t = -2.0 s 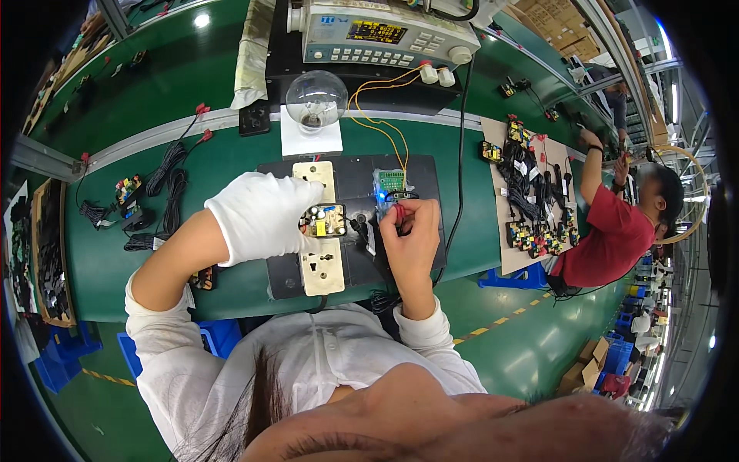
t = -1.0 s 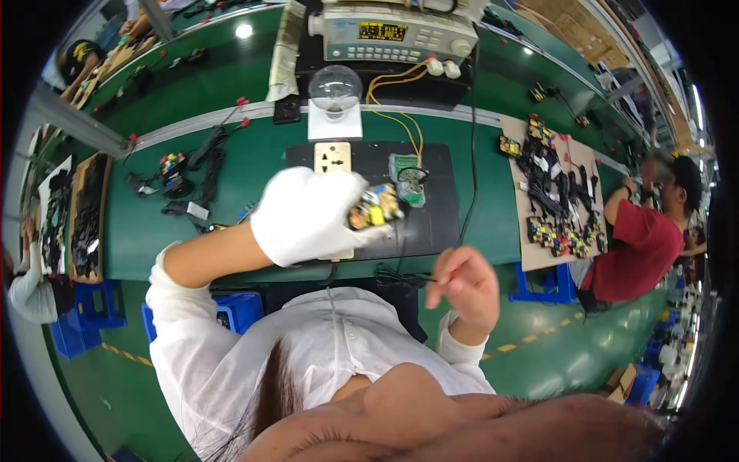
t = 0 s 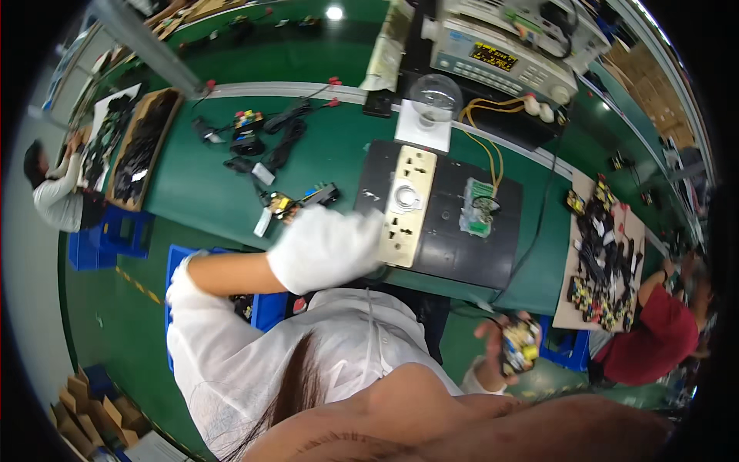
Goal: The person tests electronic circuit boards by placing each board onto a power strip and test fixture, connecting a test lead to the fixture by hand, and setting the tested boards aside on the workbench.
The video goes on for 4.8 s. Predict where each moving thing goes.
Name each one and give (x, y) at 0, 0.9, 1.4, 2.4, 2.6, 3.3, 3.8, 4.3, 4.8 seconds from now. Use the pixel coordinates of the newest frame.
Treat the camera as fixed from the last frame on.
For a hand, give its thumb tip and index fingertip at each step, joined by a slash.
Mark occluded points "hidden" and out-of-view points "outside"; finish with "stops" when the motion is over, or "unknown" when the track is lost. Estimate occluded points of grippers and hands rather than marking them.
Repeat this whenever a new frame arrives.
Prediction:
open power adapter board with black cable: (520, 344) (591, 104) (621, 78) hidden hidden (578, 139) stops
open power adapter board with black cable: (320, 195) (315, 205) (230, 175) (147, 107) outside (382, 125) (428, 197) (418, 196) (417, 195)
left hand: (384, 258)/(366, 230) (315, 212)/(315, 185) (237, 186)/(229, 160) (144, 152)/(106, 103) (326, 71)/outside (379, 147)/(377, 95) (406, 207)/(416, 170) (397, 207)/(405, 175) (393, 212)/(403, 176)
right hand: (522, 372)/(526, 326) (587, 110)/(592, 113) (604, 74)/(619, 72) (584, 96)/(588, 76) (402, 218)/(398, 80) (585, 293)/(586, 265) (592, 287)/(592, 269) (588, 278)/(592, 253) (576, 274)/(587, 256)

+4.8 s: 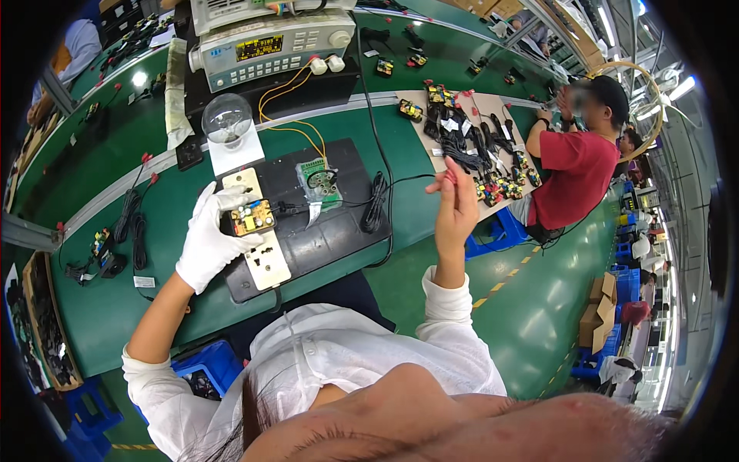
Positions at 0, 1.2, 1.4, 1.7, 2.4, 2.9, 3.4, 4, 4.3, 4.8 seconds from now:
open power adapter board with black cable: (251, 217) (243, 214) (250, 219) (250, 220) (253, 221) (253, 221) (249, 219) (340, 243) (368, 244) (468, 222)
left hand: (253, 239)/(240, 204) (262, 244)/(250, 205) (264, 244)/(250, 205) (263, 247)/(251, 206) (267, 251)/(255, 207) (268, 250)/(256, 207) (265, 244)/(256, 202) (335, 249)/(337, 215) (337, 244)/(351, 229) (240, 272)/(237, 251)
right hand: (446, 179)/(447, 158) (371, 211)/(368, 202) (329, 194)/(339, 189) (327, 196)/(337, 192) (325, 200)/(339, 199) (325, 199)/(340, 199) (327, 200)/(336, 196) (352, 285)/(328, 236) (349, 276)/(356, 216) (439, 244)/(435, 203)

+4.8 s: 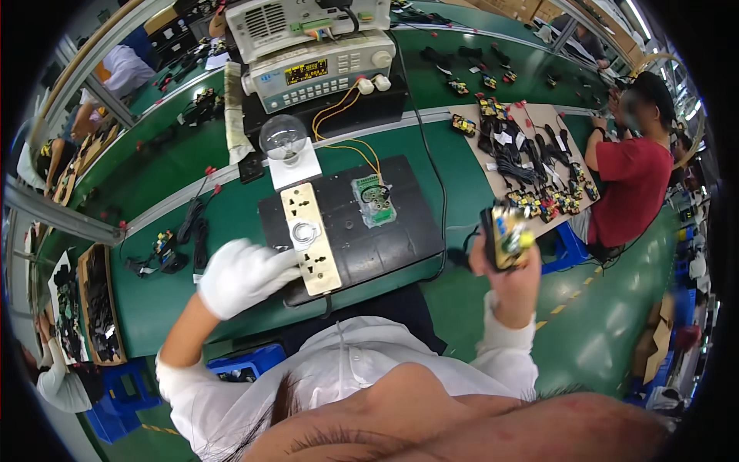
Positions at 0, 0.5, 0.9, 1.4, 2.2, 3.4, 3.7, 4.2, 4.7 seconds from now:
open power adapter board with black cable: (508, 236) (442, 20) hidden hidden (415, 86) stops
open power adapter board with black cable: (223, 299) (223, 299) (221, 306) (180, 310) (200, 258) (308, 227) (310, 227) (324, 222) (321, 226)
left hand: (294, 277)/(291, 257) (247, 311)/(228, 284) (257, 306)/(232, 281) (211, 306)/(193, 286) (254, 235)/(219, 223) (327, 241)/(307, 208) (330, 240)/(306, 210) (334, 246)/(316, 208) (331, 249)/(314, 210)
right hand: (485, 259)/(483, 218) (443, 27)/(441, 25) (425, 96)/(427, 88) (442, 77)/(433, 71) (462, 208)/(435, 197) (507, 177)/(506, 166) (494, 168)/(500, 157) (482, 169)/(479, 157) (490, 170)/(485, 161)

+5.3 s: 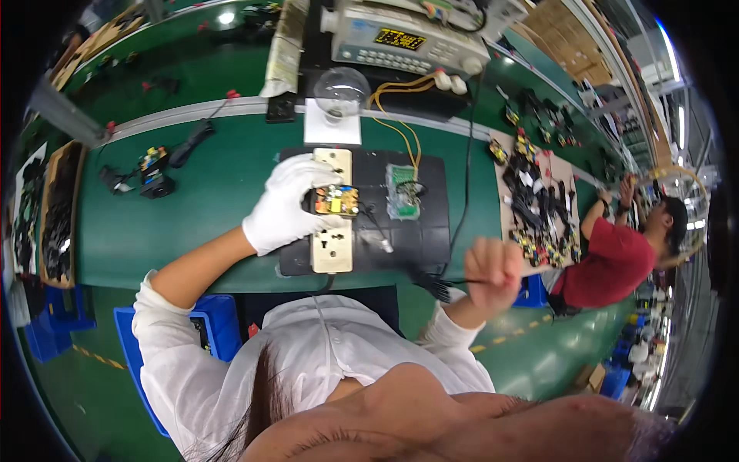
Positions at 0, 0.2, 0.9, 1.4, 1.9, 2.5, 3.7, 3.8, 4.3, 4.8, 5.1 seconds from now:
open power adapter board with black cable: (335, 200) (341, 194) (334, 188) (333, 185) (329, 187) (289, 236) (544, 90) (530, 77) (542, 86) (518, 41) (521, 55)
left hand: (334, 223)/(336, 183) (334, 225)/(335, 183) (338, 228)/(338, 186) (337, 229)/(338, 186) (338, 229)/(338, 186) (343, 222)/(338, 179) (262, 60)/(253, 45) (265, 52)/(257, 34) (260, 43)/(264, 25) (276, 32)/(274, 25) (278, 32)/(281, 22)
right hand: (512, 281)/(506, 271) (435, 234)/(444, 219) (402, 203)/(413, 202) (400, 206)/(409, 202) (401, 203)/(408, 203) (459, 227)/(451, 221) (528, 91)/(530, 86) (510, 78)/(515, 75) (494, 92)/(505, 91) (500, 57)/(513, 61) (492, 58)/(482, 54)

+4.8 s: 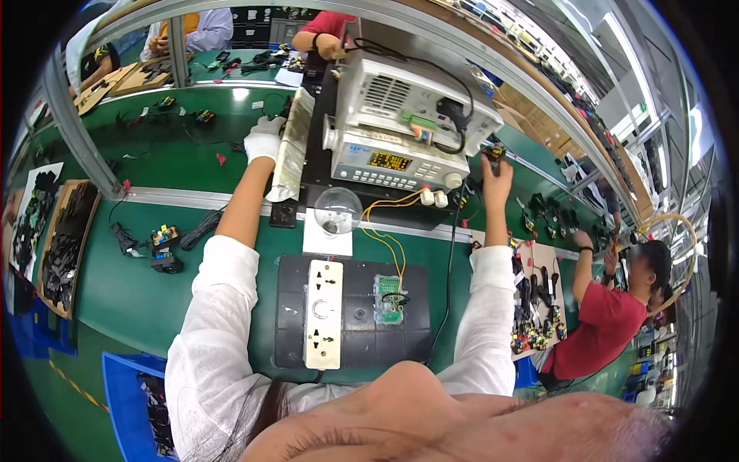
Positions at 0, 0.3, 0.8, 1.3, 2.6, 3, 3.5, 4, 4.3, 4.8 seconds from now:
open power adapter board with black cable: (494, 151) (496, 167) (499, 197) (500, 234) (500, 234) (500, 234) (500, 234) (500, 234) (500, 234) hidden
open power adapter board with black cable: hidden hidden hidden (269, 110) (276, 266) (331, 295) (318, 300) (319, 301) (324, 301) (328, 303)
left hand: (284, 129)/(283, 120) (286, 130)/(289, 119) (284, 131)/(285, 128) (276, 104)/(268, 98) (295, 282)/(282, 237) (330, 311)/(336, 264) (310, 312)/(317, 280) (308, 317)/(320, 285) (319, 324)/(327, 286) (323, 322)/(329, 286)
right hand: (482, 158)/(494, 159) (475, 159)/(466, 154) (456, 191)/(458, 194) (456, 222)/(462, 216) (434, 368)/(420, 360) (507, 349)/(503, 324) (498, 337)/(498, 326) (502, 335)/(496, 327) (504, 335)/(507, 317) (507, 343)/(507, 327)

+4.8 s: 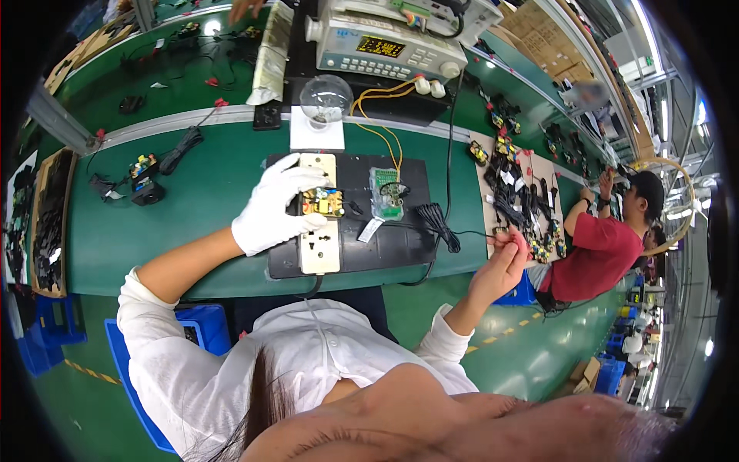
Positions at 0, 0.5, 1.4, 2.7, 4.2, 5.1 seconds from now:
right hand: (514, 246)/(514, 229) (404, 210)/(403, 197) (390, 208)/(396, 198) (391, 206)/(396, 199) (388, 206)/(396, 195) (392, 209)/(400, 194)

